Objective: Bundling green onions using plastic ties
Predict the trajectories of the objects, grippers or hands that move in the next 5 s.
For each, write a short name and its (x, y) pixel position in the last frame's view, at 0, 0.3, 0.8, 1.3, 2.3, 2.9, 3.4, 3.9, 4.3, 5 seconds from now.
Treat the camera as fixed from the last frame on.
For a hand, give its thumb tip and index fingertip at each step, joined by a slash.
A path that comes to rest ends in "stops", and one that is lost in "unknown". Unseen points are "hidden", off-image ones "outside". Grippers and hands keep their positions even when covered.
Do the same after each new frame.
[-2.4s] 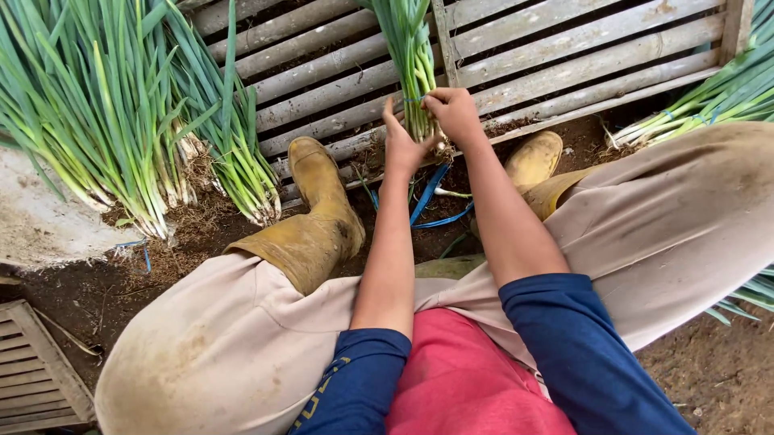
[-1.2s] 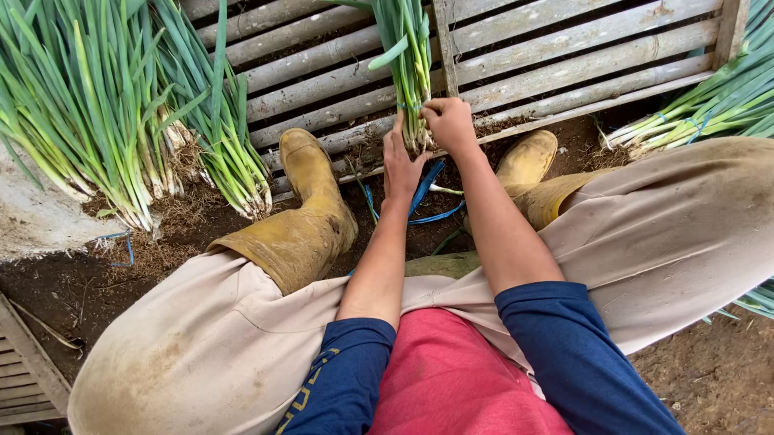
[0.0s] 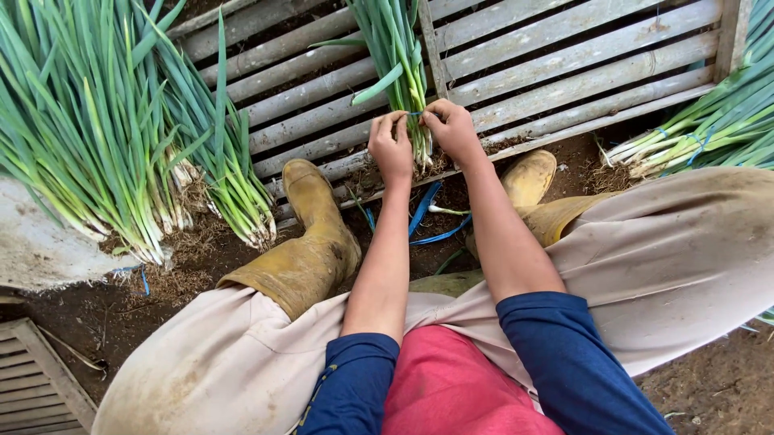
bunch of green onions: (399, 63) (403, 64) (406, 67) (404, 68) (404, 70) (405, 75) (404, 76) (403, 84) (400, 81) (388, 81)
blue plastic tie: (415, 114) (416, 107) (426, 114) (427, 118) (420, 113) hidden hidden (418, 126) (409, 130) (398, 126)
left hand: (402, 114)/(403, 113) (405, 115)/(405, 114) (413, 118)/(415, 115) (419, 114)/(420, 117) (414, 121)/(421, 123) (412, 123)/(420, 128) (413, 125)/(426, 122) (390, 126)/(399, 128) (379, 147)/(385, 146) (369, 132)/(366, 123)
right hand: (424, 113)/(420, 114) (428, 112)/(423, 104) (433, 108)/(434, 93) (427, 117)/(426, 111) (426, 112)/(423, 109) (427, 138)/(422, 143) (428, 129)/(424, 136) (442, 127)/(439, 133) (452, 116)/(447, 118) (434, 109)/(426, 110)

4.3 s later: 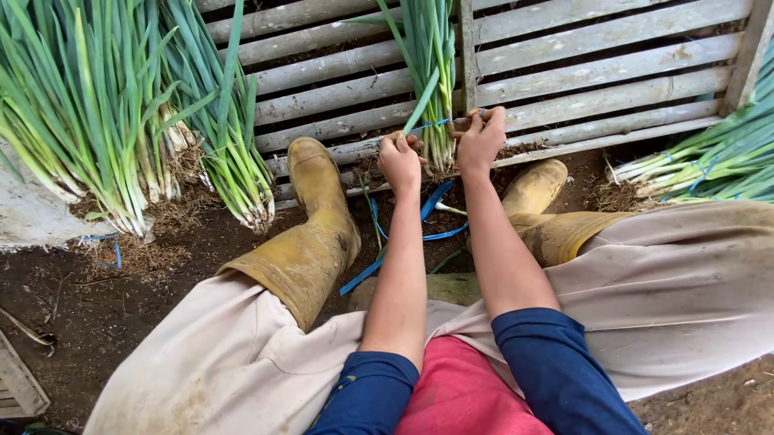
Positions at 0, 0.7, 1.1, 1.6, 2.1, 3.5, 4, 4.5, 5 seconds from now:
bunch of green onions: (432, 70) (418, 68) (421, 62) (419, 47) (416, 41) (416, 31) (413, 31) (410, 35) (410, 43)
left hand: (399, 137)/(405, 136) (390, 120)/(387, 110) (403, 114)/(402, 103) (425, 125)/(406, 124) (420, 123)/(409, 140) (419, 121)/(416, 131) (418, 122)/(415, 133) (408, 115)/(404, 131) (409, 116)/(401, 129)
right hand: (479, 115)/(474, 116) (463, 105)/(455, 105) (465, 101)/(459, 101) (460, 106)/(458, 109) (464, 110)/(460, 112) (442, 105)/(449, 100) (430, 122)/(433, 121) (437, 117)/(435, 113) (429, 127)/(430, 124)

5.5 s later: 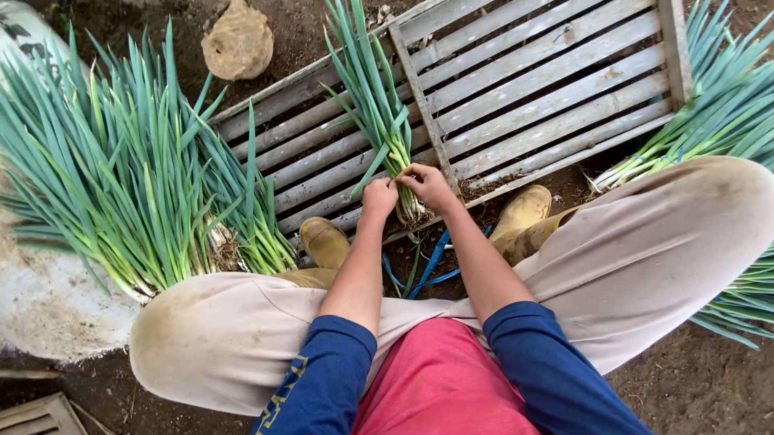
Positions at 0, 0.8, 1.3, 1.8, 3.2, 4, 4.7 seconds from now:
bunch of green onions: (380, 118) (379, 119) (377, 121) (378, 115) (385, 127) (386, 134) (385, 134)
blue plastic tie: (399, 179) hidden hidden hidden (406, 157) (401, 167) (407, 166)
left hand: (394, 181)/(394, 191) (385, 188)/(386, 198) (394, 186)/(392, 192) (403, 174)/(400, 181) stops

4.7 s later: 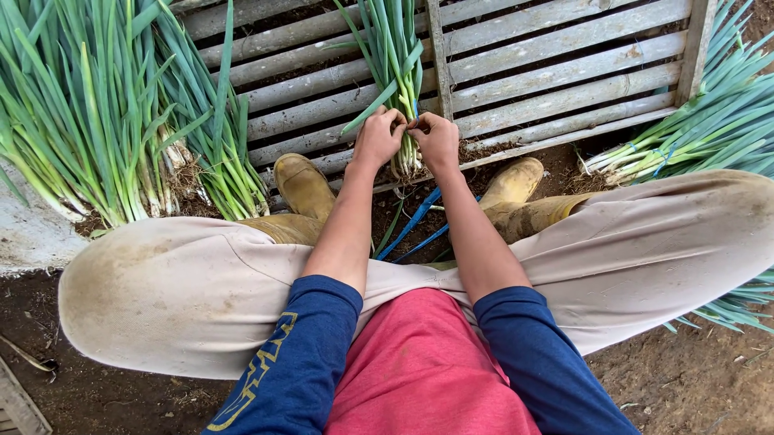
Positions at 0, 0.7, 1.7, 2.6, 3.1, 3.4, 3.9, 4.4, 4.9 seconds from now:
blue plastic tie: (414, 112) (401, 123) hidden (412, 131) (411, 127) (409, 125) (415, 127) (421, 124) (425, 126)
right hand: (409, 131)/(409, 125) (410, 123)/(409, 121) (410, 124)/(408, 129) (409, 128)/(413, 129) (415, 127)/(419, 127) (419, 125)/(423, 126) (424, 126)/(426, 126) (429, 125)/(429, 125) (438, 125)/(437, 122)

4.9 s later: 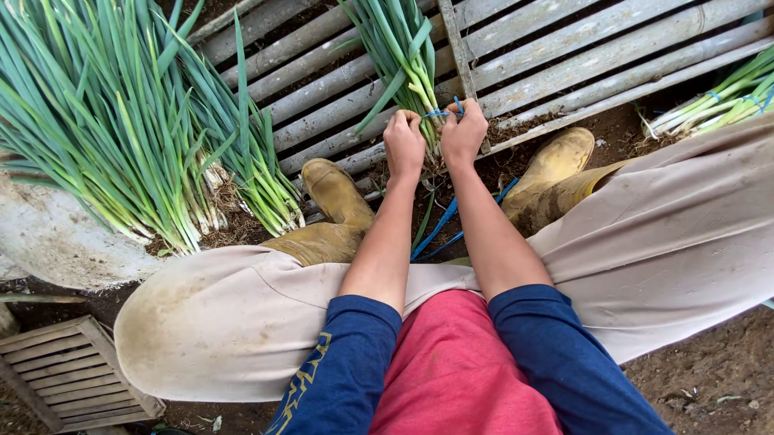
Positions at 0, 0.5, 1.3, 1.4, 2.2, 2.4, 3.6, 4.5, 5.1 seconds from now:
bunch of green onions: (409, 68) (413, 64) (407, 73) (408, 73) (405, 59) (407, 65) (383, 68) (393, 81) (393, 81)
blue plastic tie: (440, 112) (454, 106) (453, 123) (455, 119) (451, 122) (456, 120) (451, 124) (441, 129) (398, 146)
left hand: (415, 116)/(416, 120) (394, 123)/(392, 126) (424, 125)/(424, 118) (424, 122)/(423, 117) (423, 120)/(420, 116) (423, 120)/(418, 116) (414, 129)/(390, 120) (416, 132)/(412, 131) (414, 137)/(411, 136)
right hand: (453, 110)/(451, 107) (452, 105)/(457, 104) (439, 121)/(433, 113) (437, 120)/(430, 113) (429, 116)/(429, 116) (432, 119)/(431, 118) (417, 145)/(428, 110) (420, 147)/(415, 122) (425, 123)/(422, 123)

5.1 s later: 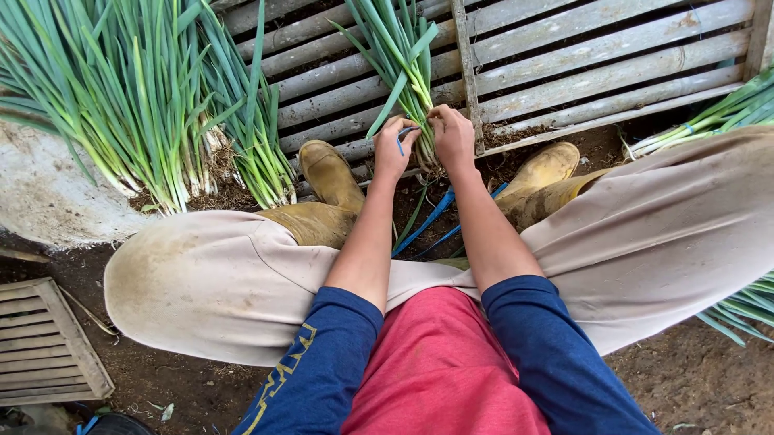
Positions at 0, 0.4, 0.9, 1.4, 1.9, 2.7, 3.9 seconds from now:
bunch of green onions: (406, 73) (405, 63) (412, 59) (403, 60) (408, 72) (412, 66) (429, 52)
blue plastic tie: (403, 135) (411, 131) (420, 132) (426, 120) (468, 77) hidden (442, 124)
left hand: (420, 129)/(417, 127) (422, 135)/(419, 132) (416, 137)/(417, 134) (407, 124)/(409, 124) (408, 125)/(411, 128) (419, 111)/(422, 115) (434, 91)/(436, 94)
right hand: (432, 116)/(429, 116) (441, 115)/(439, 112) (444, 111)/(445, 109) (426, 114)/(430, 118) (450, 95)/(441, 109) (446, 103)/(446, 101) (451, 117)/(451, 125)

